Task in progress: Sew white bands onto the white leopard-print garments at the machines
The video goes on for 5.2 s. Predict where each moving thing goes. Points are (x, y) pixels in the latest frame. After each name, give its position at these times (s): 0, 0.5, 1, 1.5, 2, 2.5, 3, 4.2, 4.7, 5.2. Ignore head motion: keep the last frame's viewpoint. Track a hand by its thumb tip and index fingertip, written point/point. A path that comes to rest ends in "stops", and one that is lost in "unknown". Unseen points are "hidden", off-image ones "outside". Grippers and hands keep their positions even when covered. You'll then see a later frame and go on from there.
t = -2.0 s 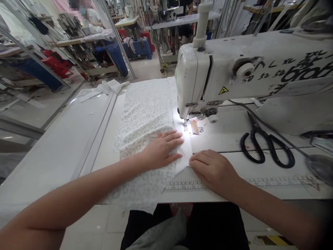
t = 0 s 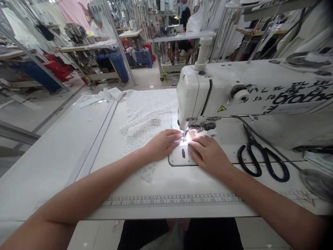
white leopard-print fabric panel with white band: (150, 118) (146, 123) (98, 152) (100, 142) (114, 137) (112, 137) (116, 135) (115, 135) (113, 135) hidden
black scissors: (256, 149) (256, 149) (256, 149) (256, 149) (256, 149) (256, 149) (256, 149) (256, 149) (256, 149) (259, 155)
left hand: (178, 141)/(184, 137) (175, 126)/(175, 127) (62, 152)/(57, 149) (171, 142)/(172, 129) (179, 149)/(184, 142) (178, 146)/(184, 140) (178, 146)/(184, 140) (177, 150)/(187, 148) (176, 138)/(184, 137) unknown
right hand: (193, 150)/(189, 145) (193, 152)/(188, 148) (140, 191)/(141, 158) (186, 179)/(183, 155) (192, 167)/(187, 150) (190, 162)/(186, 145) (190, 162)/(186, 145) (193, 170)/(189, 150) (226, 163)/(223, 150) (261, 165)/(268, 161)

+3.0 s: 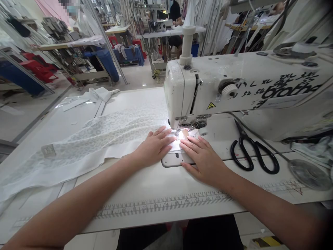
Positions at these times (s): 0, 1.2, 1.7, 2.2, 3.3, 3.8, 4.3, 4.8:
white leopard-print fabric panel with white band: (101, 140) (101, 141) (98, 140) hidden (45, 214) (52, 206) (54, 202) (54, 205)
black scissors: (249, 144) (249, 144) (249, 144) (251, 150) (218, 214) (182, 202) (198, 204) (197, 205)
left hand: (171, 147)/(177, 140) (170, 151)/(180, 149) (168, 138)/(176, 136) unknown
right hand: (184, 162)/(179, 145) (187, 171)/(182, 150) (219, 161)/(215, 147) (253, 159)/(259, 155) (204, 235)/(216, 231) (174, 219)/(179, 209) (205, 226)/(215, 210) (205, 222)/(217, 212)

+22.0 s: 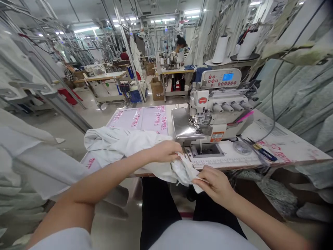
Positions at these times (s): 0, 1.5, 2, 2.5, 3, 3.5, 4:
white garment with gathered waistband: (140, 148) (157, 140) (160, 139) (158, 135) (154, 138) (158, 135) (157, 137)
left hand: (180, 158)/(184, 160) (191, 117)/(191, 113) (192, 115)/(194, 112) (200, 132)/(198, 131) (204, 129)/(203, 132) (197, 135)/(198, 128) (195, 137)/(199, 131)
right hand: (197, 179)/(200, 184) (201, 146)/(198, 148) (199, 144)/(196, 148) (198, 144)/(195, 147) (197, 145)/(192, 148) (201, 146)/(198, 150) (199, 138)/(200, 144)

